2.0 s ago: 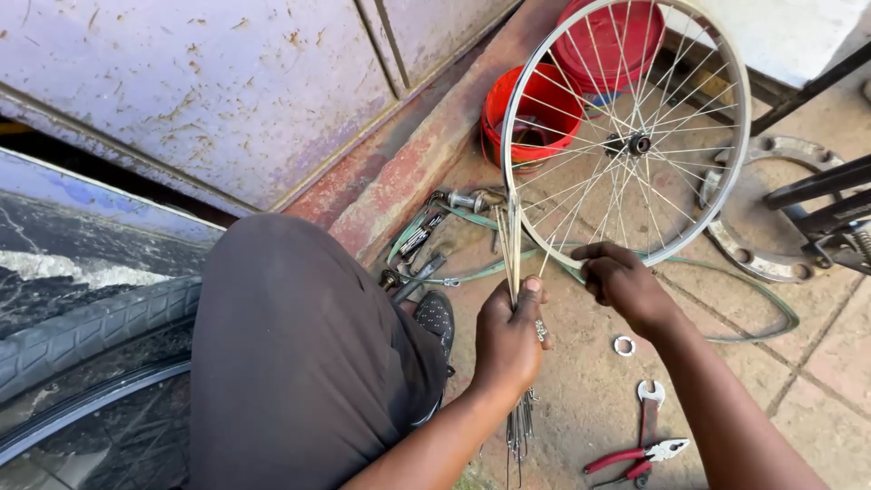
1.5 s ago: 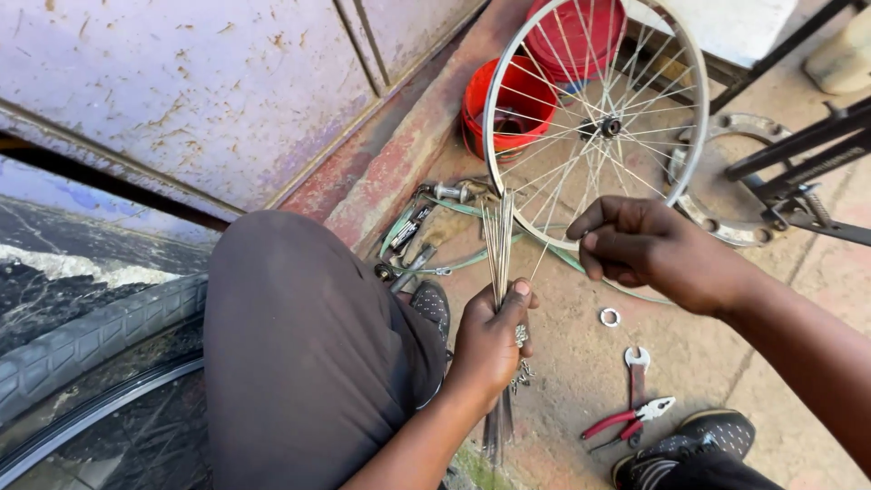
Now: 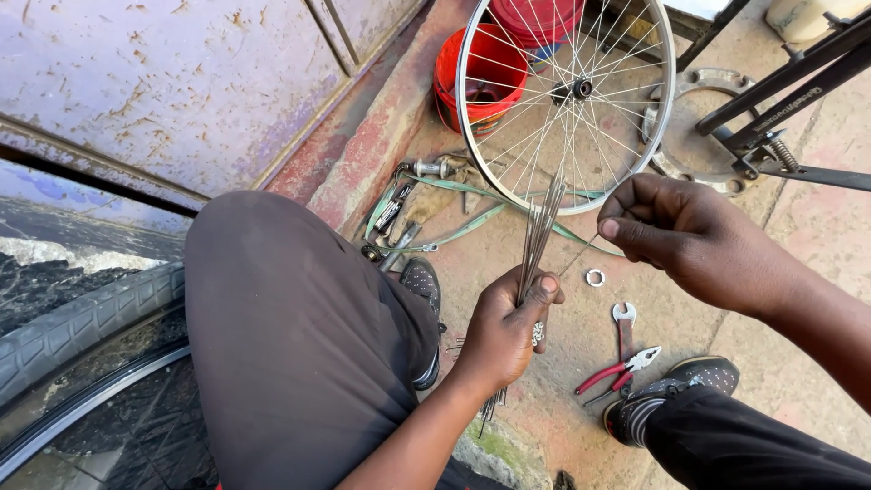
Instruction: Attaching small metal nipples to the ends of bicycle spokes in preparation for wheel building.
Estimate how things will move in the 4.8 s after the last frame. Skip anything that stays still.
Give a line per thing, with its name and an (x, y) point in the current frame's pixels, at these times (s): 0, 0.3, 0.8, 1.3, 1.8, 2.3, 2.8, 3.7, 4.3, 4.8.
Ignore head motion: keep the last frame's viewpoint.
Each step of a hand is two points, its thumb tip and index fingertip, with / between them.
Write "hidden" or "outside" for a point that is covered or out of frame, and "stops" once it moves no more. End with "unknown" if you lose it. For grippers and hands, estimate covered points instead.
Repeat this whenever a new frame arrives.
large bundle of bare metal spokes: (524, 293) (530, 296) (536, 296) (534, 295) (531, 300) (577, 279) (591, 265) (605, 275) stops
small bundle of spokes with nipples: (531, 335) (539, 338) (541, 340) (539, 338) (536, 340) (579, 322) (590, 303) (598, 319) stops
single metal spoke: (566, 268) (575, 273) (584, 274) (581, 274) (577, 275) (611, 287) (631, 267) (640, 270) stops
left hand: (553, 282)/(558, 300) (563, 284)/(568, 304) (565, 288)/(572, 300) (564, 288)/(570, 303) (562, 289)/(566, 308) (616, 270)/(620, 285) (629, 258)/(631, 283) (647, 273)/(638, 297) (652, 276)/(648, 293) (651, 273)/(647, 288)
right hand: (605, 228)/(611, 246) (617, 233)/(629, 254) (611, 228)/(656, 266) (611, 227)/(647, 267) (610, 219)/(634, 257) (626, 260)/(637, 308) (716, 278)/(687, 274) (656, 279)/(665, 303) (668, 281)/(670, 303) (661, 276)/(670, 304)

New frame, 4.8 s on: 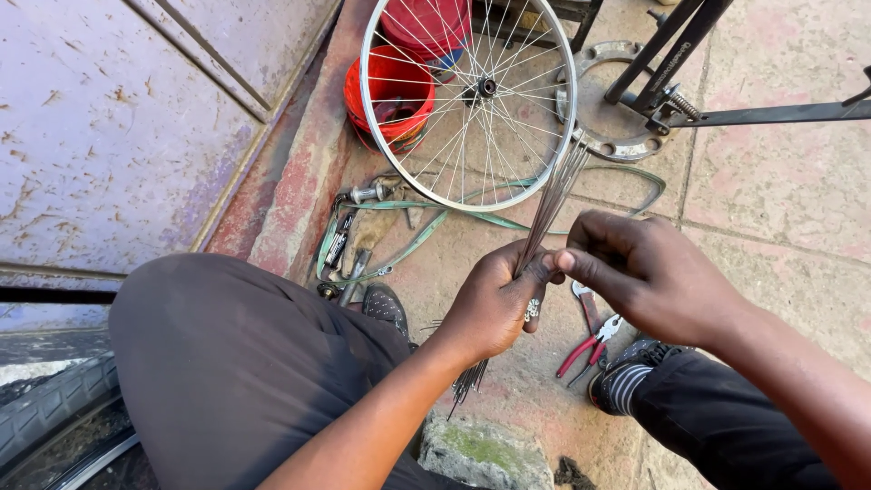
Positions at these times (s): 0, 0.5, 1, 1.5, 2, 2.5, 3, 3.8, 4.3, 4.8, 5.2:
large bundle of bare metal spokes: (520, 269) (521, 268) (516, 267) (511, 258) (503, 257) (508, 259) (510, 263) (496, 246) (500, 255) (507, 265) (511, 258)
small bundle of spokes with nipples: (524, 312) (523, 311) (520, 310) (520, 293) (521, 285) (524, 284) (523, 288) (517, 266) (522, 279) (521, 289) (534, 272)
single metal spoke: (550, 259) (548, 255) (543, 256) (548, 247) (537, 238) (544, 246) (549, 248) hidden hidden hidden hidden
left hand: (555, 260)/(560, 274) (555, 256)/(562, 268) (549, 261)/(554, 278) (540, 239)/(549, 254) (528, 234)/(541, 244) (534, 242)/(544, 259) (538, 242)/(551, 261) (524, 209)/(542, 231) (520, 231)/(542, 224) (529, 232)/(553, 243) (528, 232)/(551, 247)
right hand: (561, 262)/(579, 285) (557, 253)/(569, 283) (550, 262)/(577, 289) (566, 235)/(574, 256) (539, 311)/(547, 288) (528, 300)/(557, 278) (575, 255)/(567, 251) (527, 308)/(539, 270) (522, 301)/(513, 289) (524, 294)/(513, 281) (545, 277)/(531, 277)

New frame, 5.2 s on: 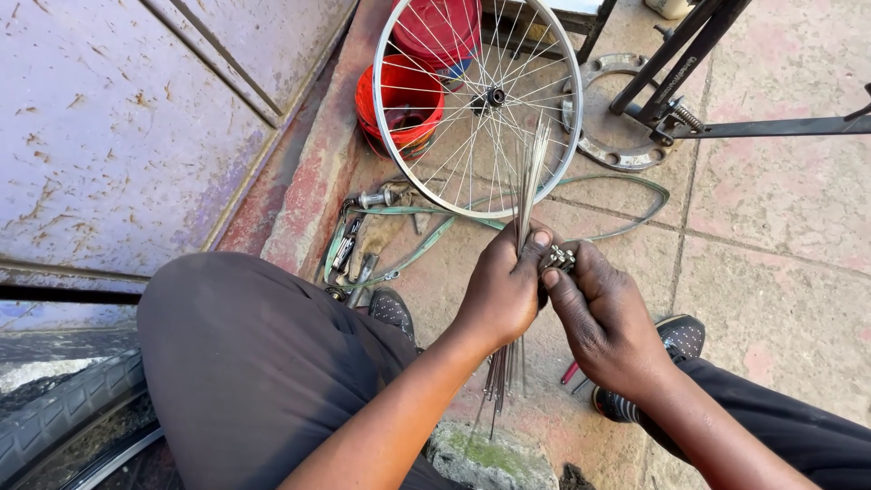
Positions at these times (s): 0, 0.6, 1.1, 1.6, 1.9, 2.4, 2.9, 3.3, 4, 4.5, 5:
large bundle of bare metal spokes: (519, 259) (519, 259) (451, 236) (426, 207) (446, 217) (451, 221) (421, 213) (422, 213) (435, 200) (503, 244) (561, 300)
small bundle of spokes with nipples: (542, 272) (546, 275) (628, 235) (667, 221) (683, 214) (693, 225) (715, 218) (691, 221) (661, 227) (623, 250) (647, 270)
left hand: (535, 233)/(558, 248) (537, 235)/(556, 248) (455, 199)/(478, 201) (432, 173)/(456, 174) (455, 189)/(479, 200) (463, 186)/(490, 203) (388, 161)/(421, 170) (415, 164)/(444, 174) (457, 178)/(477, 188) (534, 228)/(539, 253) (618, 308)/(616, 340)
right hand: (554, 276)/(539, 277) (555, 271)/(546, 265) (706, 189)/(695, 200) (792, 162)/(782, 185) (812, 154)/(806, 191) (848, 150)/(815, 208) (851, 162)/(831, 208) (839, 158)/(816, 233) (750, 179)/(745, 184) (699, 184)/(696, 193) (739, 171)/(730, 185)

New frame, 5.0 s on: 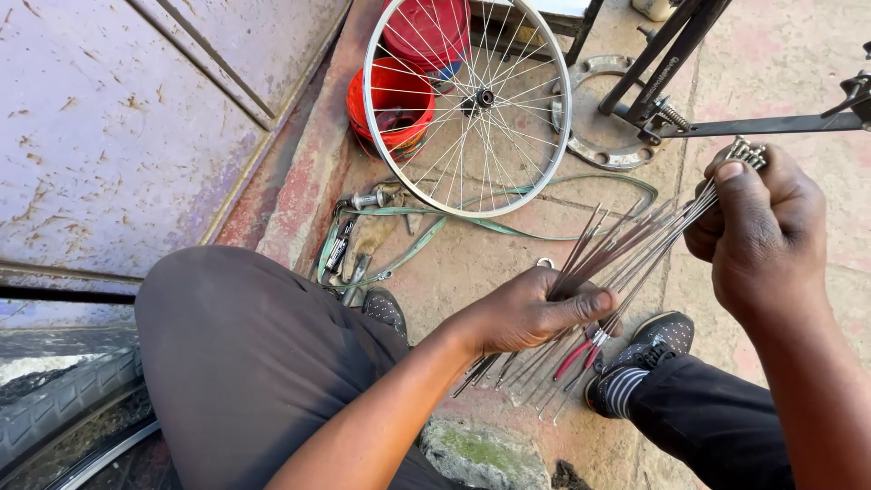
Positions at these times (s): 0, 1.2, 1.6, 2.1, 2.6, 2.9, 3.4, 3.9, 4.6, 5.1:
large bundle of bare metal spokes: (555, 295) (556, 285) (540, 280) (454, 211) (453, 211) (456, 208) (456, 207) (449, 186) (306, 162) (461, 238)
small bundle of spokes with nipples: (640, 265) (593, 268) (560, 284) (573, 246) (556, 289) (557, 296) (563, 296) (577, 316) stops
single metal spoke: hidden hidden hidden hidden hidden hidden hidden hidden (554, 273) (506, 227)
left hand: (611, 303)/(610, 335) (593, 290)/(574, 331) (576, 282)/(537, 318) (467, 183)/(487, 216) (456, 176)/(485, 206) (465, 171)/(489, 204) (463, 170)/(487, 205) (445, 139)/(477, 175) (278, 114)/(321, 158) (463, 185)/(506, 191)
right hand: (729, 166)/(721, 180) (701, 149)/(705, 150) (604, 260)/(614, 254) (617, 259)/(623, 258) (577, 307)/(582, 313) (582, 317)/(585, 322) (588, 321)/(595, 323) (509, 211)/(508, 229) (641, 312)/(636, 315) (566, 323)/(559, 346)

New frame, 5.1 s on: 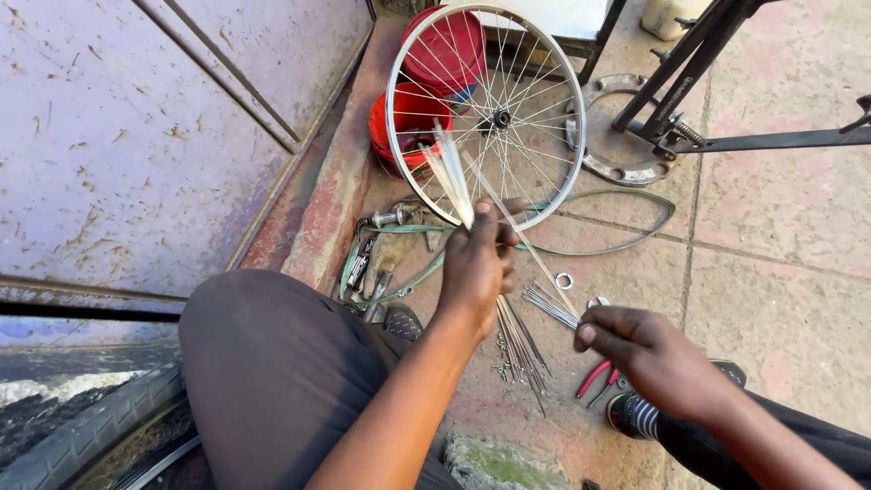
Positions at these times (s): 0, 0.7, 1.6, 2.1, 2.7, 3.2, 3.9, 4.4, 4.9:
large bundle of bare metal spokes: (483, 252) (548, 270) (553, 272) (555, 270) (541, 268) (510, 241) (513, 261) (512, 263) (445, 223)
single metal spoke: (525, 241) (585, 265) (618, 274) (615, 277) (617, 260) (647, 281) (583, 307) (584, 318) hidden
left hand: (485, 201)/(526, 206) (587, 261)/(584, 295) (607, 287)/(609, 287) (606, 285)/(606, 294) (589, 275)/(570, 291) (521, 234)/(511, 237) (519, 224)/(542, 252) (511, 222)/(535, 250) (417, 166)/(449, 194)
right hand: (588, 334)/(581, 358) (652, 244)/(638, 238) (662, 233)/(669, 289) (650, 254)/(658, 283) (684, 228)/(683, 243) (669, 294)/(677, 298) (614, 338)/(614, 335) (610, 336)/(616, 336) (574, 352)/(584, 373)

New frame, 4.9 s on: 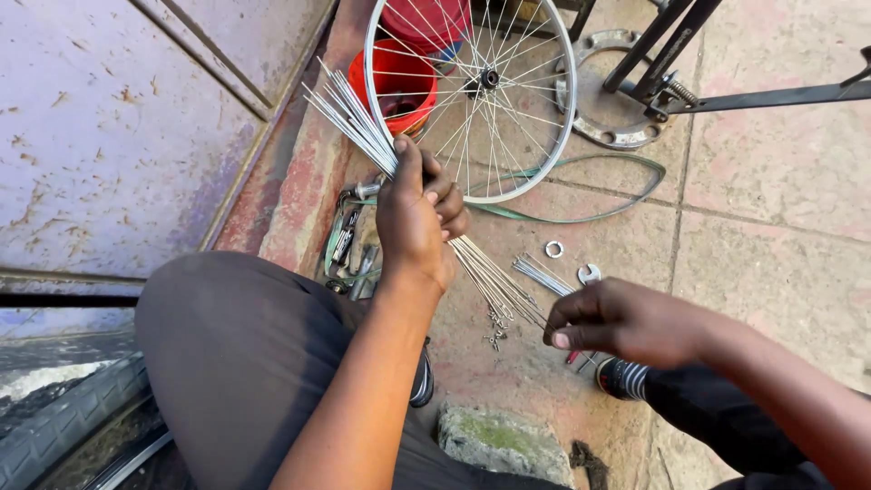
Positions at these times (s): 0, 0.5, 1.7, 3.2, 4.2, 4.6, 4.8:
large bundle of bare metal spokes: (425, 201) (425, 217) (547, 299) (528, 285) (519, 268) stops
left hand: (394, 138)/(429, 170) (372, 153)/(410, 187) (572, 278)/(571, 340) (572, 261)/(562, 287) (559, 264)/(554, 271) (553, 257)/(543, 271) (554, 258)/(544, 270)
right hand: (557, 339)/(566, 360) (607, 294)/(571, 324) (586, 240)/(587, 255) (619, 230)/(595, 262) (689, 216)/(660, 223) (673, 245)/(653, 221) (676, 232)/(659, 219)

